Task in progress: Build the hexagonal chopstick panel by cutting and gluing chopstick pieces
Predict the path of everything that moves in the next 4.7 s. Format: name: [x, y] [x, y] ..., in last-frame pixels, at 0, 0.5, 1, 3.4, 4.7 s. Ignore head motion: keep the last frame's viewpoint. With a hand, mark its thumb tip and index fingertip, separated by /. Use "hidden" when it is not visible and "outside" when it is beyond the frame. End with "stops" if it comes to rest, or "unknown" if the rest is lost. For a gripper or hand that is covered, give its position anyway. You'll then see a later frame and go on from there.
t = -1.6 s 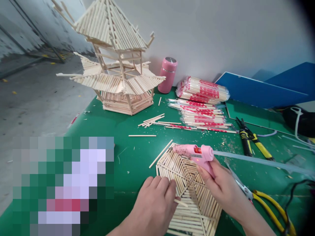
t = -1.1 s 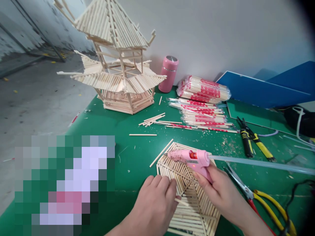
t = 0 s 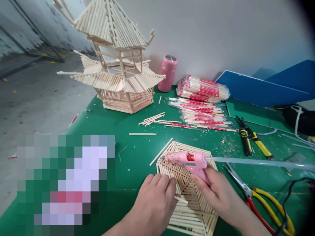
pink hot glue gun: [192, 161] [212, 144] [221, 141] [214, 138] [214, 138]
left hand: [172, 195]/[176, 184] [170, 192]/[175, 181] [168, 189]/[174, 179] [174, 159]/[173, 149] [172, 158]/[171, 153]
right hand: [196, 177]/[188, 167] [216, 159]/[209, 157] [220, 155]/[215, 151] unknown

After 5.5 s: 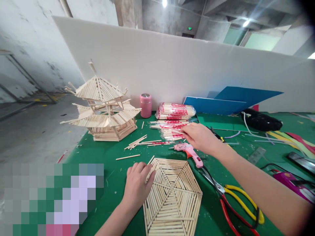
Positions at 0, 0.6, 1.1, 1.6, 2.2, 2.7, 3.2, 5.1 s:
short chopstick piece: [149, 174] [144, 136] [150, 141] [155, 145] stops
long wooden chopstick: hidden hidden [147, 149] outside outside outside [140, 167] [147, 145]
clear and red chopstick wrapper: hidden hidden [155, 145] outside outside outside hidden hidden
left hand: [153, 171]/[153, 169] [140, 144]/[142, 148] [132, 159]/[134, 160] outside outside unknown
right hand: [185, 134]/[182, 134] [182, 132]/[181, 132] [169, 137]/[165, 133] [179, 235]/outside outside outside unknown

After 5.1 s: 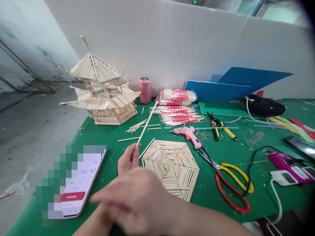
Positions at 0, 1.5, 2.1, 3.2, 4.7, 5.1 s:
long wooden chopstick: [146, 126] [177, 151] [175, 151] [185, 209] [175, 216] [175, 216]
left hand: [137, 149]/[140, 147] [165, 161]/[166, 160] [163, 161]/[164, 161] [165, 224]/[168, 220] [152, 228]/[158, 227] [151, 228]/[158, 227]
right hand: [124, 198]/[112, 191] [230, 182]/[230, 178] [239, 162]/[239, 162] [200, 192]/[196, 187] [191, 208]/[188, 203] [187, 208]/[184, 207]

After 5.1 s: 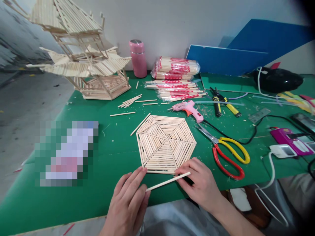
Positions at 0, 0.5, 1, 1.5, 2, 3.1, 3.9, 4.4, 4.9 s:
long wooden chopstick: [167, 182] [160, 178] [161, 177] [159, 177] [159, 177] [187, 181] [182, 174] [176, 149] [181, 154]
left hand: [143, 192]/[150, 191] [136, 194]/[143, 191] [139, 192]/[144, 190] [140, 191]/[146, 188] [139, 192]/[144, 189] [165, 172]/[165, 173] [159, 163]/[161, 166] [161, 158]/[161, 152] [169, 171]/[169, 174]
right hand: [179, 176]/[177, 175] [179, 175]/[177, 177] [180, 175]/[178, 175] [181, 175]/[178, 176] [181, 176]/[178, 178] [193, 175]/[190, 173] [232, 154]/[232, 147] [236, 152]/[233, 148] [231, 156]/[227, 146]

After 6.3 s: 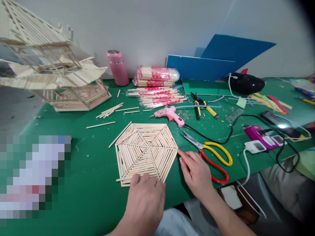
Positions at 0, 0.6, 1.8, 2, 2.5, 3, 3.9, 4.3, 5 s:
long wooden chopstick: [171, 166] [170, 166] [168, 166] [168, 166] [169, 163] [173, 159] [174, 160] [172, 159] [168, 166]
left hand: [161, 185]/[160, 196] [159, 185]/[159, 197] [153, 182]/[152, 192] [152, 181]/[151, 191] [157, 180]/[155, 190] [160, 175]/[160, 185] [161, 176]/[160, 186] [160, 177]/[158, 188] [156, 182]/[156, 193]
right hand: [183, 161]/[177, 150] [183, 160]/[178, 150] [180, 162]/[174, 151] [179, 163]/[174, 152] [181, 154]/[178, 153] [179, 149]/[177, 152] [180, 148]/[178, 151] [181, 146]/[180, 150] [182, 157]/[177, 154]

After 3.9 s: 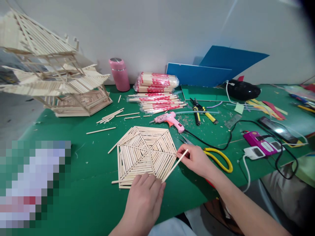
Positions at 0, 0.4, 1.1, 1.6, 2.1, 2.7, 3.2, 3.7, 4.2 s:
long wooden chopstick: [175, 167] [173, 166] [169, 173] [169, 172] [169, 172] [169, 172] [169, 172] [168, 174] [169, 176]
left hand: [162, 184]/[160, 194] [161, 185]/[159, 197] [156, 191]/[156, 202] [156, 189]/[156, 201] [157, 189]/[156, 201] [157, 190]/[156, 202] [156, 190]/[156, 202] [159, 192]/[156, 202] [159, 194]/[158, 205]
right hand: [181, 155]/[179, 157] [182, 152]/[180, 156] [183, 164]/[177, 161] [183, 163]/[177, 157] [185, 161]/[178, 158] [183, 158]/[179, 160] [183, 160]/[178, 159] [181, 162]/[177, 159] [181, 161]/[178, 159]

